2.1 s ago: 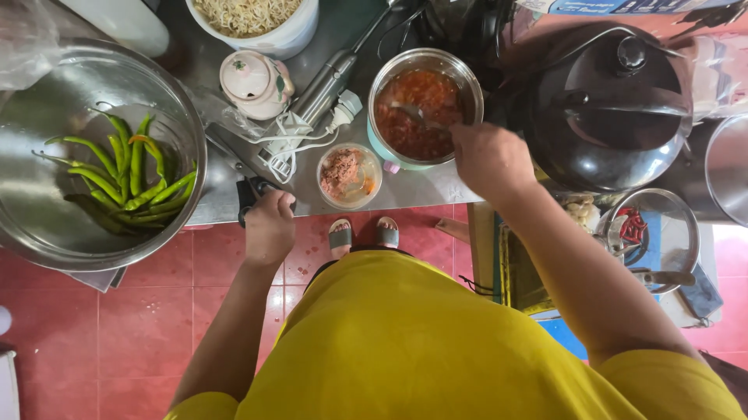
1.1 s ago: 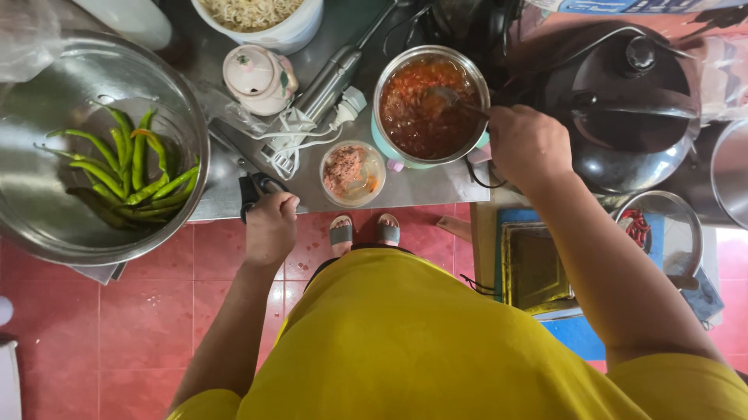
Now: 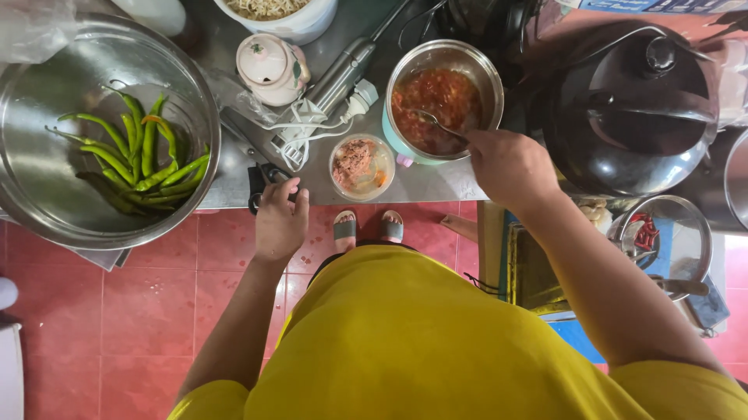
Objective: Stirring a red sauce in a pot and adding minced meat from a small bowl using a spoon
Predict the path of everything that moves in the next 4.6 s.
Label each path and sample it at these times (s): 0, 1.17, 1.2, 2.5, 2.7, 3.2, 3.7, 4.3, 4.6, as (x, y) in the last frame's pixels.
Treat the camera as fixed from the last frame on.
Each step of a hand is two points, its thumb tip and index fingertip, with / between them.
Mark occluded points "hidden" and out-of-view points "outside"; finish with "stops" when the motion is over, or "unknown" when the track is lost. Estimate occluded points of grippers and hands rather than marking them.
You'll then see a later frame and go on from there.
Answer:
metal spoon: (446, 129) (472, 104) (472, 109) (484, 103) (484, 112) (463, 128) (465, 111) (451, 139) (492, 88)
left hand: (303, 194)/(298, 183) (295, 207)/(289, 211) (295, 208)/(289, 211) (308, 205)/(303, 205) (304, 204)/(299, 205) (301, 202)/(296, 202) (307, 197)/(302, 195) stops
right hand: (474, 151)/(476, 152) (491, 121)/(481, 114) (487, 122)/(476, 114) (511, 126)/(502, 112) (515, 133)/(504, 128) (495, 138)/(490, 131) (491, 135)/(488, 124) (479, 161)/(471, 153) (523, 123)/(513, 102)

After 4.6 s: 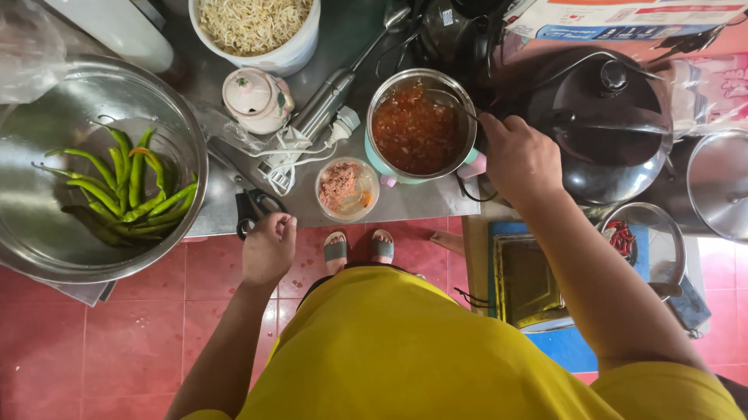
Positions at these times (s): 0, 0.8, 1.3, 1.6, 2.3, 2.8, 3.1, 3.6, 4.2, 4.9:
metal spoon: (463, 107) (460, 116) (439, 142) (432, 153) (448, 136) (436, 138) (465, 114) (432, 146) (441, 132) (431, 155)
right hand: (494, 139)/(483, 120) (490, 137)/(487, 125) (462, 155)/(458, 148) (460, 166)/(454, 159) (464, 143)/(461, 137) (462, 153)/(457, 145) (493, 139)/(489, 130) (456, 155)/(448, 150) (471, 144)/(463, 136) (463, 162)/(455, 157)

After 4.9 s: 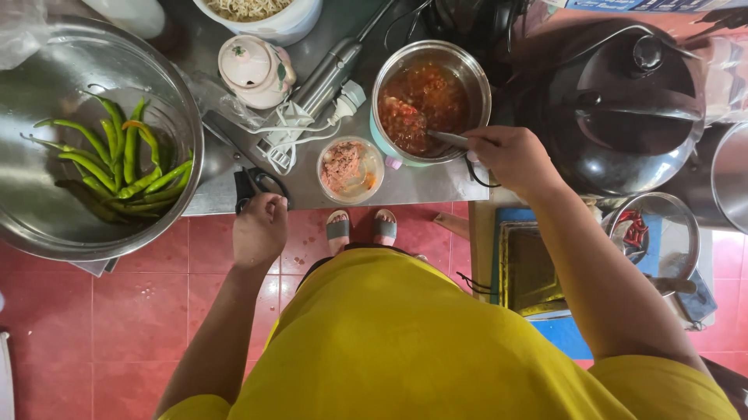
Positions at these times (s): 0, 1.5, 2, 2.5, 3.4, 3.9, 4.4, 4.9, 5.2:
metal spoon: (439, 135) (442, 139) (459, 112) (454, 128) (480, 85) (450, 135) (445, 135) (483, 87) (471, 117)
right hand: (473, 145)/(465, 139) (479, 144)/(469, 137) (494, 132)/(486, 121) (478, 138)/(472, 132) (512, 111)/(504, 100) (488, 146)/(479, 137) (481, 142)/(468, 134) (514, 116)/(508, 105) (500, 128)/(494, 123)

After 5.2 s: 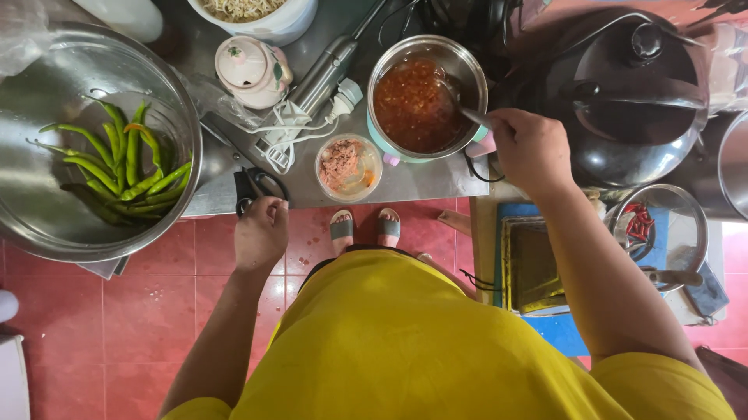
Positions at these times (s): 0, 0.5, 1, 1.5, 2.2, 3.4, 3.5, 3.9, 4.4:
metal spoon: (467, 112) (457, 118) (452, 115) (451, 107) (468, 92) (459, 99) (471, 82) (467, 113) (442, 132)
right hand: (497, 122)/(491, 117) (496, 128)/(488, 122) (493, 126)/(486, 119) (494, 122)/(487, 116) (502, 112)/(497, 102) (498, 113)/(491, 104) (502, 101)/(499, 88) (505, 118)/(495, 111) (485, 135)/(474, 130)

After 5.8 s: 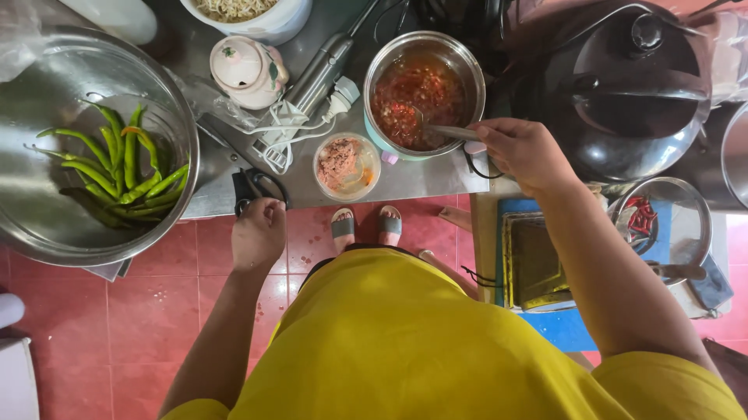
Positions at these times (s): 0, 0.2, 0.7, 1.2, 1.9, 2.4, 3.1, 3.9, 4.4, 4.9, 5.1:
metal spoon: (442, 129) (439, 121) (475, 87) (432, 134) (458, 120) (443, 129) (412, 140) (427, 124) (432, 107) (448, 106) (428, 113)
left hand: (282, 206)/(277, 205) (282, 205)/(278, 205) (278, 212)/(269, 215) (281, 207)/(276, 206) (280, 211)/(274, 208) (286, 205)/(280, 202) (283, 209)/(279, 207) (286, 210)/(283, 208) (289, 230)/(283, 239) (275, 321)/(269, 322) (289, 311)/(282, 320)
right hand: (482, 133)/(471, 127) (486, 128)/(474, 123) (501, 110)/(499, 98) (457, 149)/(450, 138) (474, 138)/(469, 129) (460, 149)/(456, 140) (440, 163)/(430, 160) (452, 147)/(445, 141) (458, 135)/(451, 126) (470, 137)/(466, 119) (453, 146)/(450, 129)

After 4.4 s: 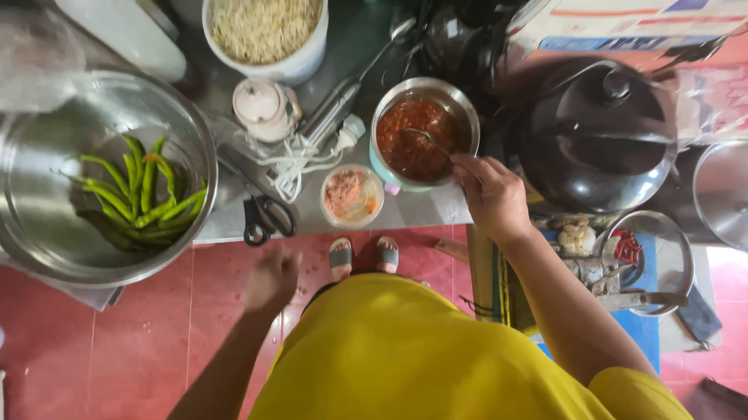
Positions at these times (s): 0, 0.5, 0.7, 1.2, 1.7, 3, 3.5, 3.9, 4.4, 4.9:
metal spoon: (435, 144) (449, 144) (431, 149) (437, 144) (443, 156) (453, 152) (451, 167) (443, 163) (454, 132) (435, 141)
left hand: (294, 257)/(287, 266) (273, 350)/(267, 350) (291, 337)/(284, 346) (282, 282)/(288, 292) (286, 294)/(284, 300) (299, 280)/(324, 293) unknown
right hand: (459, 168)/(452, 160) (469, 171)/(465, 155) (454, 179)/(451, 163) (456, 173)/(451, 157) (459, 172)/(452, 158) (493, 179)/(486, 167) (492, 175)/(479, 169) (485, 170)/(472, 163) (487, 162)/(478, 151) (477, 152)/(467, 147)

